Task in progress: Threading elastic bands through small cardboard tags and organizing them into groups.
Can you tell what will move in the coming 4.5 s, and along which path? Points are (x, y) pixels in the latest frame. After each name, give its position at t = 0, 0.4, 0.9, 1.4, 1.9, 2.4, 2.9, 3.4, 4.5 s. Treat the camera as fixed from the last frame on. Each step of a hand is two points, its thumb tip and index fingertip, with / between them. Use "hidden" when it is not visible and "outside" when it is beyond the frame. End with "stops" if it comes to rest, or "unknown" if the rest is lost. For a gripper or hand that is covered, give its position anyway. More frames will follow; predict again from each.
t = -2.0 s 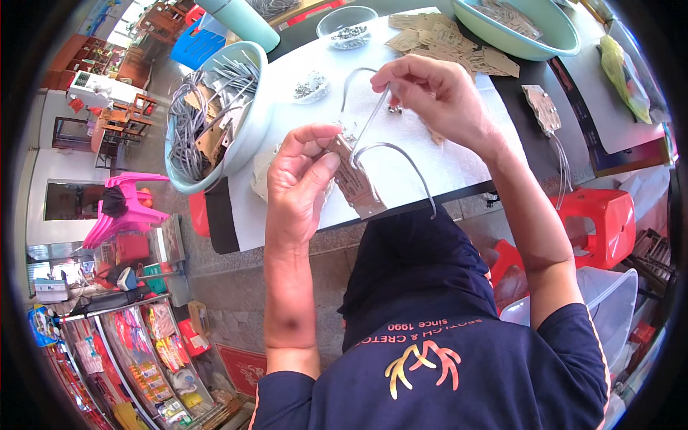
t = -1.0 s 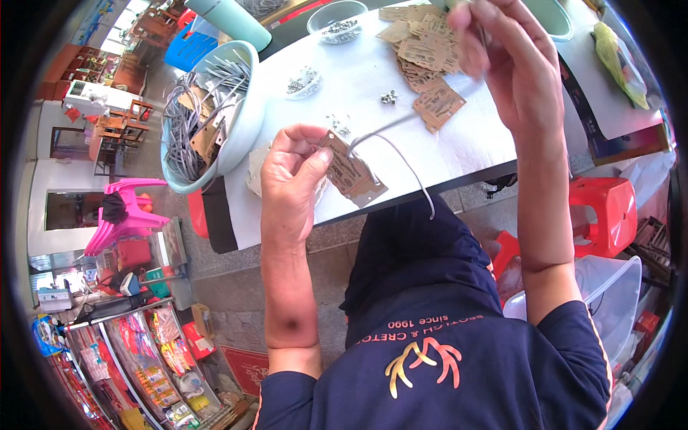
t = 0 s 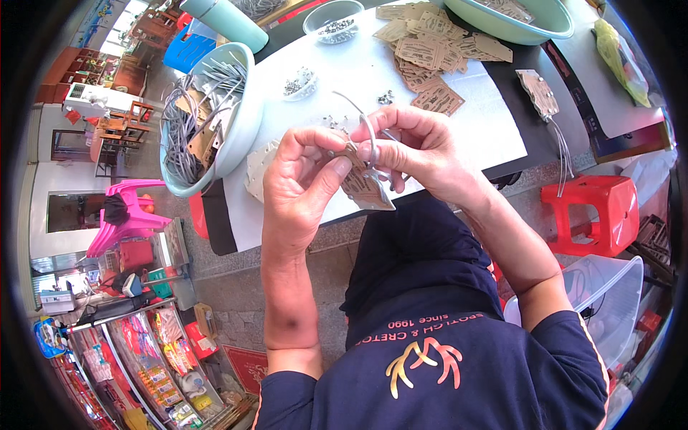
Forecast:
brown cardboard tag stack: (364, 181) (366, 179) (372, 163) (359, 158) (364, 161) (372, 169) (371, 169) (381, 175) (369, 174)
gray elastic band: (372, 156) (378, 157) (370, 145) (356, 152) (379, 163) (382, 169) (380, 172) (381, 172) (365, 164)
left hand: (346, 162)/(336, 141) (352, 161)/(342, 147) (360, 154)/(356, 148) (351, 145)/(351, 140) (334, 144)/(336, 140) (343, 153)/(350, 143) stops
right hand: (367, 150)/(354, 136) (369, 145)/(355, 141) (374, 141)/(372, 140) (371, 146)/(371, 141) (418, 107)/(401, 88) (404, 106)/(391, 106) (389, 116)/(376, 118) (379, 152)/(366, 140) (375, 155)/(372, 145)

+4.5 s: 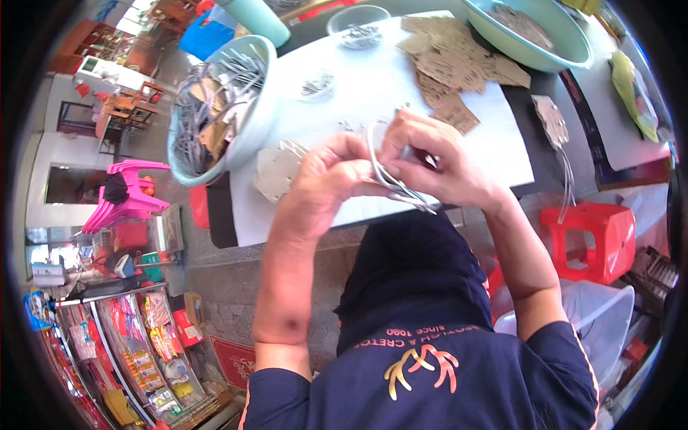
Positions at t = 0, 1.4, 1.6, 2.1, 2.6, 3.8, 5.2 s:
brown cardboard tag stack: (391, 190) (412, 180) (411, 180) (419, 180) (418, 176) (426, 167) (407, 172)
gray elastic band: (388, 181) (417, 179) (418, 182) (425, 178) (420, 178) (426, 162) (405, 172)
left hand: (369, 169)/(376, 163) (393, 164)/(393, 160) (398, 167)/(397, 160) (405, 168)/(405, 162) (398, 161)/(398, 159) (408, 156)/(404, 152) (395, 155)/(395, 152)
right hand: (399, 173)/(397, 162) (410, 165)/(408, 161) (412, 166)/(411, 164) (423, 168)/(425, 162) (411, 166)/(411, 166) (421, 158)/(422, 155) (413, 169)/(413, 161)

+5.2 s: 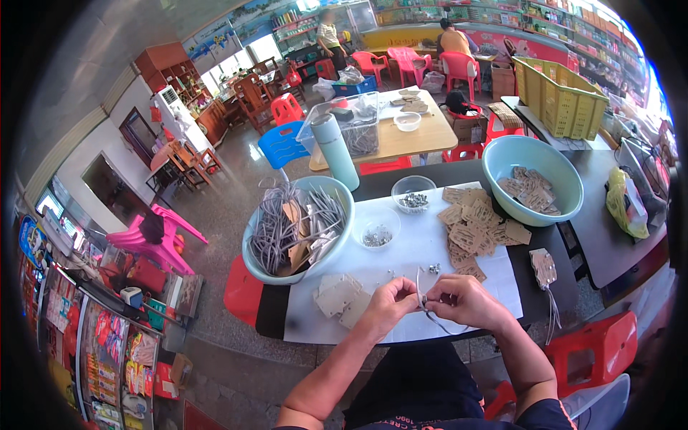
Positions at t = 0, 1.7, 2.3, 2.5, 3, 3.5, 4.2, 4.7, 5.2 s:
gray elastic band: (425, 307) (413, 291) (404, 286) (403, 287) (414, 294) (416, 290) (413, 289) (422, 294) (426, 289)
left hand: (419, 295)/(419, 293) (413, 293)/(408, 284) (408, 293)/(414, 276) (406, 292)/(404, 283) (410, 295)/(412, 282) (414, 288)/(416, 273) (410, 290)/(411, 277) (416, 288)/(411, 283) (420, 291)/(421, 274)
right hand: (430, 306)/(431, 300) (419, 289)/(420, 287) (417, 293)/(418, 292) (416, 293)/(418, 289) (422, 299)/(421, 292) (425, 291)/(426, 285) (423, 291)/(424, 283) (427, 290)/(430, 284) (431, 291)/(430, 284)

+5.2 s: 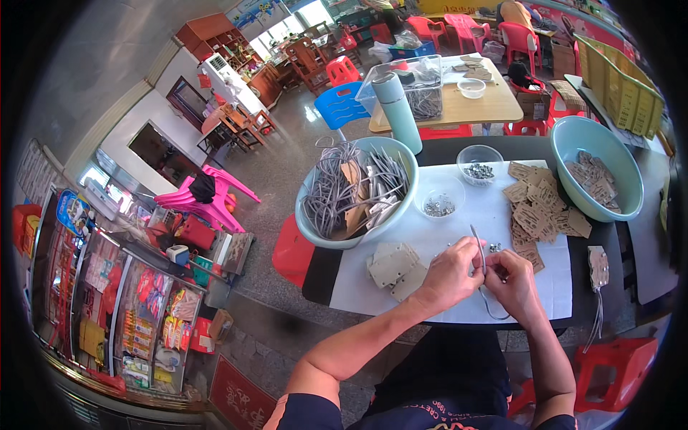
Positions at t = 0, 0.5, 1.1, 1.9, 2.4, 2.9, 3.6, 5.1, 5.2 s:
brown cardboard tag stack: hidden (492, 286) (484, 289) (480, 309) (473, 331) (484, 320) (465, 308) (455, 289) (454, 287)
gray elastic band: (484, 269) (490, 267) (486, 270) (500, 308) (487, 306) (481, 290) (494, 284) (475, 270) (475, 267)
left hand: (478, 270)/(481, 252) (483, 267)/(480, 262) (471, 263)/(480, 265) (470, 279)/(475, 280) (471, 303)/(470, 305) (470, 296)/(476, 296) (471, 295)/(483, 285) (466, 272)/(473, 263) (464, 268)/(470, 260)
right hand: (489, 272)/(489, 265) (494, 268)/(494, 263) (489, 265)/(482, 262) (480, 283)/(478, 274) (564, 201)/(549, 192) (586, 194)/(580, 166) (593, 177)/(589, 158) (491, 269)/(484, 257) (494, 255)/(497, 248)

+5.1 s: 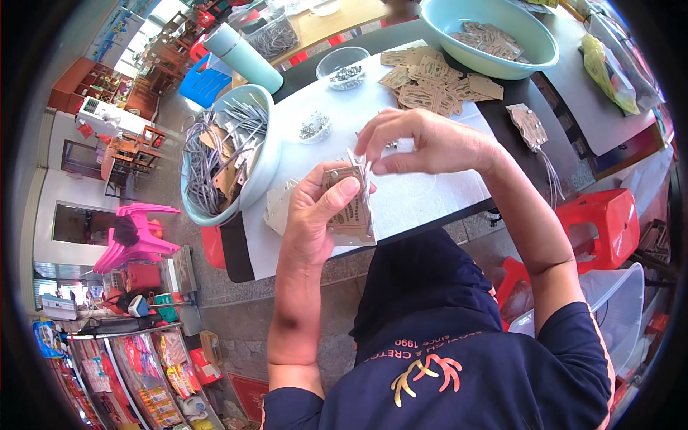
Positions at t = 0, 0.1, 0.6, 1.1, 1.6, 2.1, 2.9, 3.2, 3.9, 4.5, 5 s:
brown cardboard tag stack: (349, 206) (347, 204) (345, 212) (333, 217) (299, 223) (323, 223) (360, 235) (365, 237) (353, 222) (348, 215) (355, 213)
gray elastic band: (364, 175) (363, 172) (365, 179) (353, 172) (348, 156) (373, 144) (392, 155) (399, 161) (396, 163) (375, 181) (373, 174)
left hand: (351, 181)/(359, 168) (347, 178)/(354, 167) (353, 186)/(344, 162) (340, 187)/(333, 169) (301, 199)/(295, 182) (328, 207)/(320, 190) (367, 217)/(358, 199) (378, 219)/(365, 200) (369, 220)/(357, 188) (354, 195)/(350, 179) (356, 191)/(359, 178)
right hand: (385, 166)/(371, 157) (380, 149)/(382, 141) (365, 160)/(349, 150) (383, 156)/(381, 151) (421, 106)/(423, 110) (441, 72)/(433, 66) (433, 68)/(419, 56) (442, 64)/(449, 46) (479, 60)/(466, 45) (398, 172)/(390, 167) (385, 187)/(384, 176)

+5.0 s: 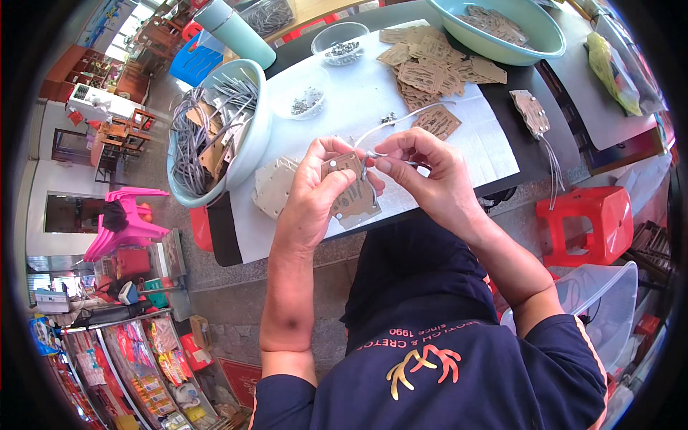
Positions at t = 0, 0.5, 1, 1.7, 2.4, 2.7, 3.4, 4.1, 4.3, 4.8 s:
brown cardboard tag stack: (350, 191) (351, 193) (350, 199) (379, 216) (366, 182) (365, 182) (375, 178) (377, 183) stops
gray elastic band: (371, 150) (397, 153) (407, 149) (419, 174) (394, 195) (383, 141) (386, 141) stops
left hand: (353, 168)/(355, 154) (355, 175)/(352, 154) (367, 192)/(359, 160) (397, 216)/(397, 183) (375, 171)/(368, 151) (374, 171)/(372, 153) (378, 170)/(378, 154) (375, 174)/(374, 153) stops
right hand: (384, 165)/(383, 153) (470, 95)/(462, 83) (509, 78)/(491, 61) (496, 54)/(482, 41) (391, 171)/(389, 175) (383, 169)/(384, 174) stops

